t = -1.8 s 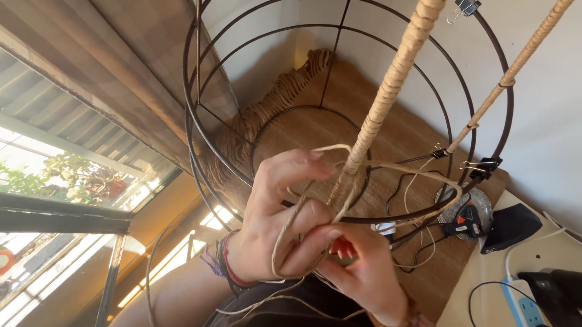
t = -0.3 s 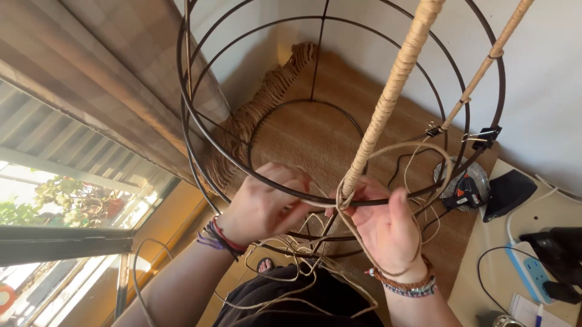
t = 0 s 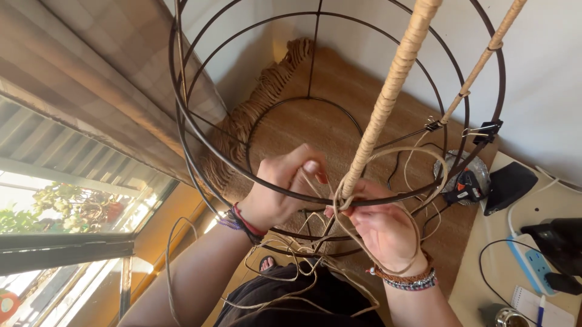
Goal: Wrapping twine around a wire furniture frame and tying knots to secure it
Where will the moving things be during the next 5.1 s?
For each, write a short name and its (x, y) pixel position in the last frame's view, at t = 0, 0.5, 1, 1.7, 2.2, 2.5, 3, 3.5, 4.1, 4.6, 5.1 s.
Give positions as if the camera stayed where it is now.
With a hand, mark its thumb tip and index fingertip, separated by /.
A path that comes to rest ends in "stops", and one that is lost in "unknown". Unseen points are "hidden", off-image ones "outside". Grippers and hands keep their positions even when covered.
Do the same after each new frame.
tan twine strand: (338, 205) (339, 209) (333, 211) (341, 212) (349, 213) (356, 209) (343, 211) (343, 211) (338, 216) (350, 217) (349, 217)
left hand: (315, 169)/(323, 177) (281, 121)/(336, 168) (288, 184)/(291, 165) (342, 235)/(363, 227) (343, 239)/(352, 215) (350, 239)/(352, 220) (332, 220)/(341, 216) (330, 218)/(334, 222) (321, 224)/(334, 226) (324, 227)/(329, 229) (324, 226)/(333, 223)
right hand: (356, 211)/(342, 194) (334, 195)/(326, 190) (344, 190)/(335, 195) (368, 201)/(366, 197) (378, 291)/(364, 278) (414, 253)/(398, 267) (425, 210)/(421, 215) (350, 230)/(347, 222) (499, 156)/(450, 134) (498, 157)/(466, 153) (505, 148)/(463, 145)

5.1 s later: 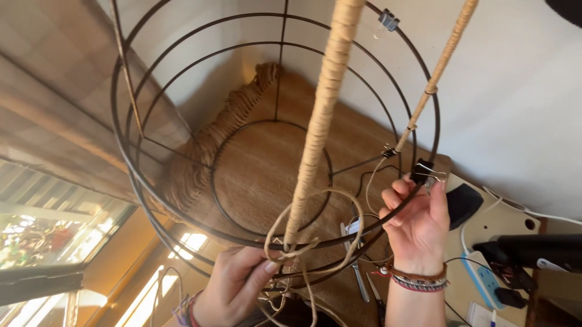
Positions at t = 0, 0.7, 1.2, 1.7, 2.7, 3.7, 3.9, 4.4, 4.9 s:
tan twine strand: (300, 253) (290, 258) (283, 262) (297, 246) (281, 260) (285, 270) (284, 271) (290, 292) (293, 286)
large black binder clip: (422, 173) (429, 176) (390, 221) (354, 260) (298, 254) (281, 257) (283, 256) (274, 265) (274, 265)
left hand: (274, 264)/(285, 258) (269, 269)/(279, 262) (257, 271)/(265, 261) (272, 251)/(277, 251) (266, 261)/(273, 258) (275, 258)/(272, 259) (275, 261)/(270, 263) (241, 293)/(244, 293) outside
right hand: (444, 183)/(410, 179) (438, 189)/(404, 184) (399, 233)/(374, 228) (356, 275)/(355, 250) (317, 254)/(305, 234) (297, 272)/(304, 244) (305, 270)/(307, 241) (350, 278)/(341, 296) (362, 264)/(364, 253)

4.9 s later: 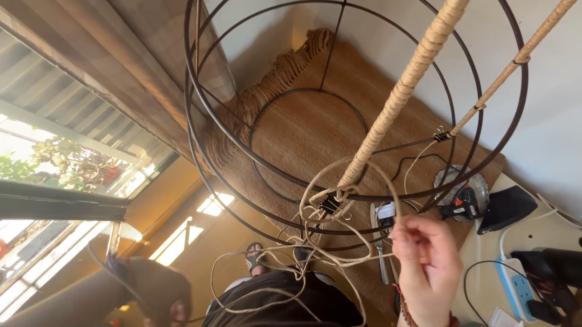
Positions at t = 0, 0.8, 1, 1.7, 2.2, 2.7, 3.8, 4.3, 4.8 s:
tan twine strand: (323, 247) (319, 227) (315, 223) (310, 229) (331, 226) (344, 218) (333, 234) (345, 234) (331, 236)
left hand: (171, 314)/(185, 306) (277, 235)/(281, 285) (301, 253)/(321, 287) (336, 146)/(336, 140) (303, 165)/(328, 109) (290, 158)/(319, 93) (268, 163)/(297, 145) (308, 166)/(328, 143) (215, 159)/(228, 157)
right hand: (401, 234)/(405, 224) (392, 238)/(397, 225) (355, 264)/(332, 246) (412, 179)/(398, 177) (386, 180)/(373, 168) (391, 159)/(376, 157) (396, 181)/(383, 166) (400, 189)/(392, 170) (454, 188)/(436, 186)

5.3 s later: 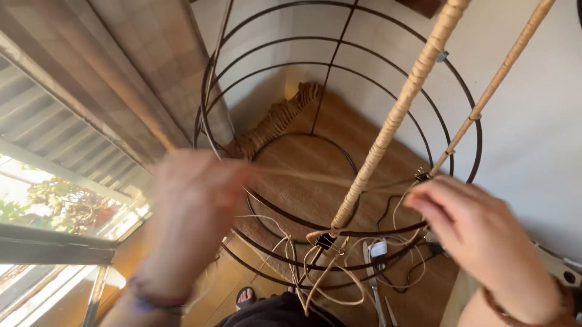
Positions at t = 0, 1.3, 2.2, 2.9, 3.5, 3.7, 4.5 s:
tan twine strand: (323, 259) (346, 246) (325, 262) (327, 267) (309, 272) (314, 272) (332, 266)
left hand: (245, 182)/(260, 186) outside (264, 261)/(302, 245) (286, 316)/(309, 319) (269, 265)/(281, 264) (314, 246)/(309, 232) (312, 286)/(345, 281)
right hand: (412, 216)/(408, 201) (370, 289)/(341, 264) (301, 319)/(294, 312) (313, 309)/(296, 289) (345, 283)/(346, 286) (343, 284)/(343, 288) (305, 326)/outside

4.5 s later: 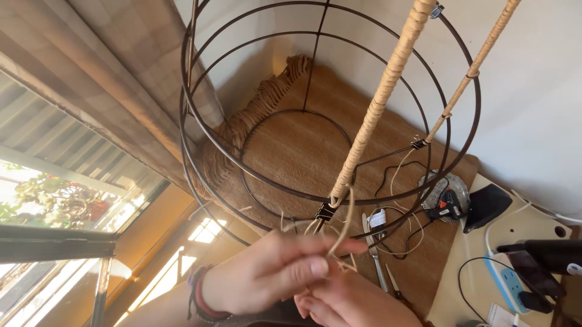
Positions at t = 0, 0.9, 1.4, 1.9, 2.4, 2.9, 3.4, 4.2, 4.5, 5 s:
tan twine strand: (335, 243) (341, 255) (340, 250) (324, 252) (334, 254) (348, 252) (324, 237) (337, 254) (324, 248) (330, 250)
left hand: (317, 266)/(350, 258) (308, 284)/(329, 273) (306, 287)/(331, 280) (307, 288)/(338, 290) (309, 288)/(305, 288) (305, 300)/(324, 303) (300, 298)/(311, 303) (315, 293)/(345, 283) (323, 293)/(302, 293) (311, 257)/(330, 237)
right hand: (311, 304)/(312, 313) (389, 253)/(394, 258) outside/(316, 315) (313, 311)/(301, 311) (355, 256)/(353, 234) (349, 315)/(319, 273) (342, 311)/(318, 275) (329, 301)/(331, 305) (356, 256)/(336, 251) (334, 282)/(334, 288)

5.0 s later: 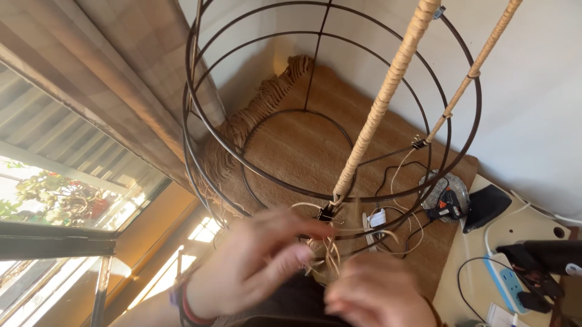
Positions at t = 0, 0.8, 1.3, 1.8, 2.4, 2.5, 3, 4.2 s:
tan twine strand: (331, 250) (335, 241) (331, 238) (336, 241) (337, 234) (335, 232) (340, 234) (347, 215)
large black binder clip: (327, 213) (327, 213) (328, 211) (327, 221) (331, 220) (346, 216) (421, 181) (405, 192)
left hand: (313, 257)/(331, 237) (300, 266)/(338, 266) (325, 218)/(327, 206) (338, 207)/(324, 213) (338, 209)/(338, 203) (337, 210)/(336, 202) (331, 213)/(327, 210) (340, 207)/(333, 203)
right hand: (335, 282)/(334, 288) (323, 310)/(313, 305) (338, 221)/(326, 211) (330, 226)/(327, 225) (333, 236)/(333, 217) (352, 232)/(354, 220) (424, 202)/(412, 199) (346, 212)/(344, 209)

